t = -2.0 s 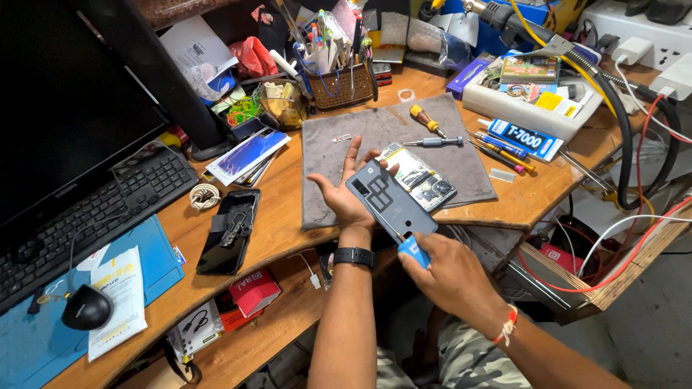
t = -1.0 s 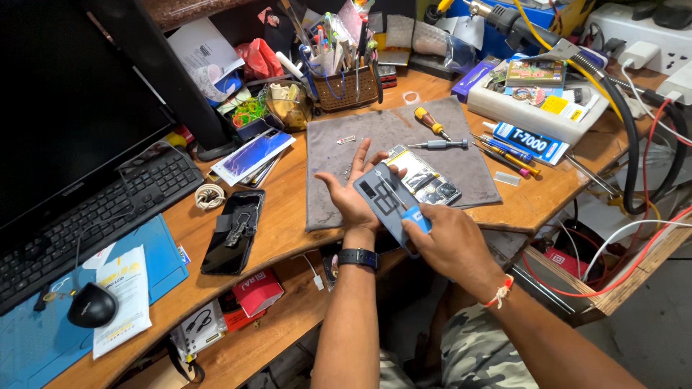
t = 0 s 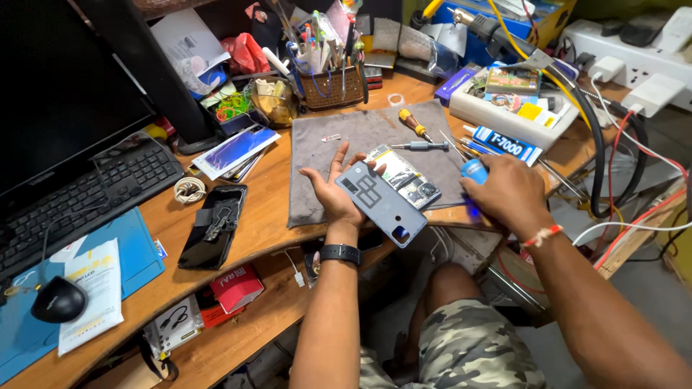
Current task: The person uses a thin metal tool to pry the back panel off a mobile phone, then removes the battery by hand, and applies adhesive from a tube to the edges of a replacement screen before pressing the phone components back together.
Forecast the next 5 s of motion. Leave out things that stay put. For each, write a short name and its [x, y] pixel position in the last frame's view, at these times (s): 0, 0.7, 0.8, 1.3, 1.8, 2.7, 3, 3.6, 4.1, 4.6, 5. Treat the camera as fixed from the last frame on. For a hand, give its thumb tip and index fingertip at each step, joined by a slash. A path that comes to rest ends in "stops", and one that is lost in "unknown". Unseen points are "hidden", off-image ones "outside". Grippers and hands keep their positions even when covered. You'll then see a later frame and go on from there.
grey phone back panel: [381, 204] [382, 204] [382, 203] [362, 198] [343, 186] stops
blue tool with thin metal tip: [482, 184] [497, 177] [497, 177] [494, 171] [479, 236] [435, 289] [436, 288] [436, 289] [434, 286] [433, 264] [523, 167]
left hand: [296, 171]/[347, 143] [295, 172]/[345, 144] [298, 170]/[346, 144] [331, 168]/[363, 158] [317, 157]/[341, 163] [332, 156]/[354, 153] [333, 156]/[353, 154] [333, 155]/[353, 154] [333, 155]/[355, 156] [332, 155]/[357, 158] [326, 153]/[354, 156]
right hand: [465, 180]/[482, 161] [436, 221]/[429, 210] [438, 214]/[435, 206] [443, 192]/[454, 176] [466, 227]/[463, 211] [422, 256]/[419, 274] [423, 254]/[422, 274] [419, 256]/[419, 275] [417, 256]/[419, 275] [421, 236]/[417, 247] [506, 167]/[518, 146]

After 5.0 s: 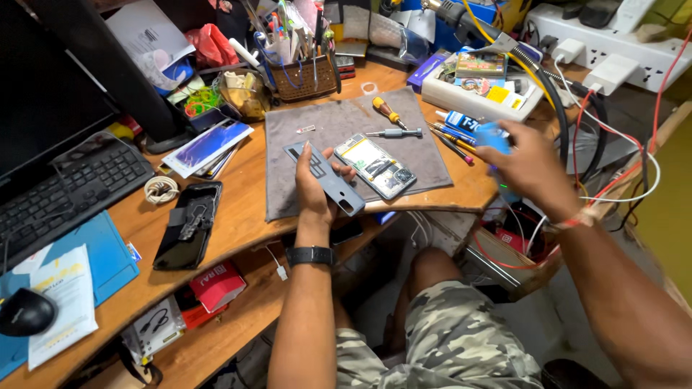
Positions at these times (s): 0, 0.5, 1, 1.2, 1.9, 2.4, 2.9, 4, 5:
grey phone back panel: [327, 178] [323, 183] [261, 193] [260, 191] [264, 199] stops
blue tool with thin metal tip: [497, 151] [449, 147] [458, 160] stops
opened phone with blue frame: [375, 166] [375, 166] [370, 164] [368, 162] [376, 163] [384, 181] [392, 197] [396, 197] [395, 205]
left hand: [303, 147]/[332, 149] [294, 154]/[328, 154] [246, 165]/[249, 169] [246, 173]/[232, 169] [358, 191]/[340, 178] [417, 227]/[418, 219] [421, 236]/[417, 210] [417, 229]/[382, 183] [411, 233]/[378, 185]
right hand: [481, 152]/[492, 131] [420, 152]/[433, 133] [385, 168]/[396, 150] [361, 183]/[383, 142] [375, 180]/[393, 136] [380, 197]/[403, 150] [402, 217]/[415, 192] [417, 230]/[404, 199] [407, 235]/[397, 206]

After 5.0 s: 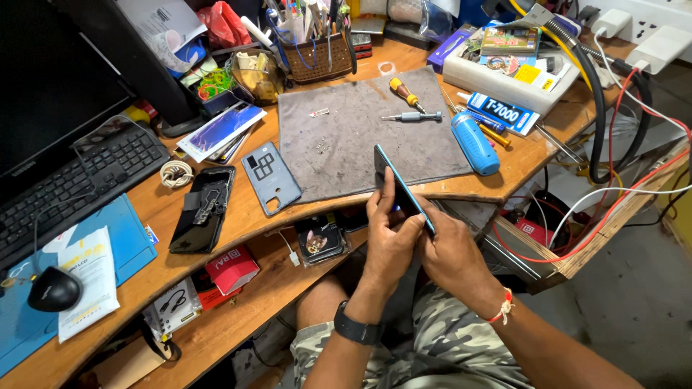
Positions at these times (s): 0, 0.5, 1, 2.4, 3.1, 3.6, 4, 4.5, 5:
opened phone with blue frame: [403, 190] [404, 193] [400, 216] [403, 242] [417, 252] [421, 260] [430, 292] [420, 317] [400, 305]
left hand: [420, 219]/[388, 168] [422, 213]/[389, 170] [375, 183]/[365, 161] [404, 252]/[389, 201] [400, 231]/[407, 216] [399, 238]/[421, 234] [402, 261]/[423, 274] [416, 330]/[397, 263] [385, 290]/[340, 249]
right hand: [415, 222]/[406, 191] [415, 225]/[409, 203] [409, 256]/[402, 220] [428, 283]/[395, 252] [434, 294]/[404, 272] [439, 306]/[411, 261] [445, 336]/[424, 272] [450, 364]/[421, 291] [464, 343]/[410, 302]

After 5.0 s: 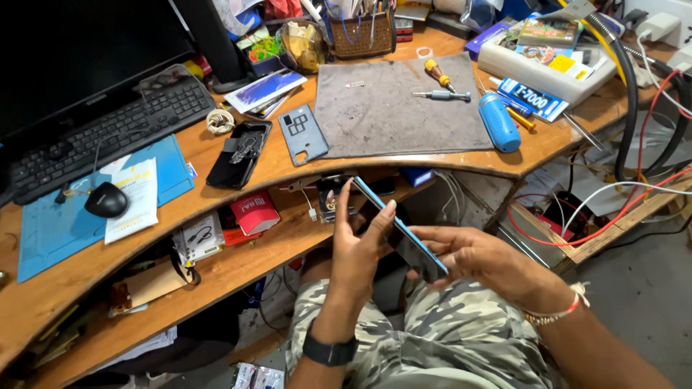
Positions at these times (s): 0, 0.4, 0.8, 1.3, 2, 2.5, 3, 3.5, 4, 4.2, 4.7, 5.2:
opened phone with blue frame: [400, 229] [393, 234] [393, 234] [394, 230] [393, 229] [391, 84] [383, 79] stops
left hand: [389, 210]/[353, 181] [391, 211]/[349, 179] [398, 215]/[351, 183] [405, 222]/[349, 181] [413, 243]/[352, 192] [415, 86]/[366, 56] [405, 79]/[354, 61] [404, 81]/[361, 65] stops
right hand: [452, 261]/[409, 233] [429, 259]/[403, 242] [426, 258]/[404, 246] [422, 253]/[406, 241] [425, 264]/[404, 245] [418, 96]/[405, 81] [407, 107]/[396, 100] [422, 97]/[412, 101] [414, 100]/[411, 104] [415, 98]/[413, 105] [416, 100]/[413, 106] [425, 104]/[412, 96]

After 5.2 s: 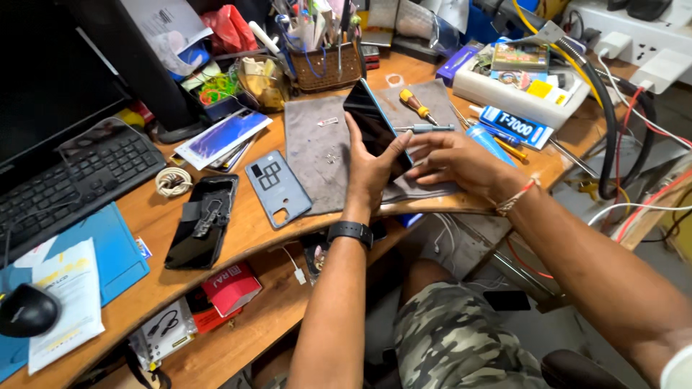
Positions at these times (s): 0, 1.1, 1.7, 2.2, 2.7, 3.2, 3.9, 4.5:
opened phone with blue frame: [377, 128] [412, 134] [417, 148] [425, 155] [429, 164] [427, 167] [425, 167] [430, 174]
left hand: [406, 139]/[350, 114] [413, 154]/[398, 101] [422, 150]/[410, 106] [422, 145]/[415, 127] [424, 146]/[425, 133] [428, 161]/[427, 136] [427, 165]/[418, 137] [431, 170]/[423, 146]
right hand: [425, 156]/[407, 145] [412, 151]/[413, 137] [410, 164]/[415, 148] [415, 169]/[418, 157] [418, 173]/[422, 160] [417, 178]/[422, 163] [418, 176]/[423, 163] [425, 178]/[426, 169]

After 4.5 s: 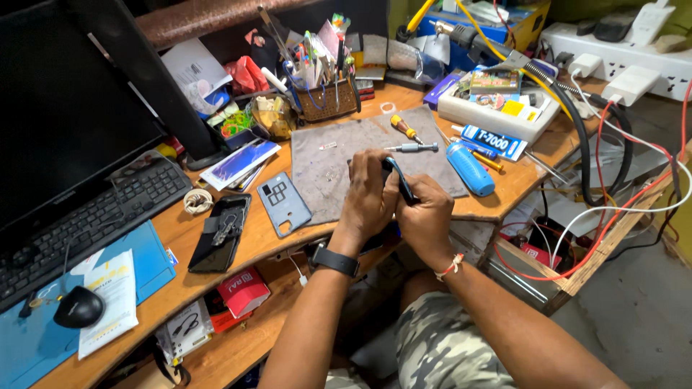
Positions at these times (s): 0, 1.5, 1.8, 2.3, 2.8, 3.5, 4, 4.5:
opened phone with blue frame: [397, 179] [398, 184] [397, 189] [373, 172] [390, 144] [388, 172] stops
left hand: [397, 175]/[388, 156] [409, 184]/[408, 172] [403, 190]/[405, 186] [409, 194]/[407, 184] [375, 123]/[360, 110] [393, 158]/[394, 143] [395, 158]/[398, 149] [397, 155]/[398, 148]
right hand: [392, 183]/[393, 176] [400, 202]/[404, 193] [403, 214]/[404, 200] [406, 211]/[405, 200] [398, 158]/[408, 149] [409, 182]/[403, 169] [412, 181]/[404, 169] [413, 186]/[404, 163]

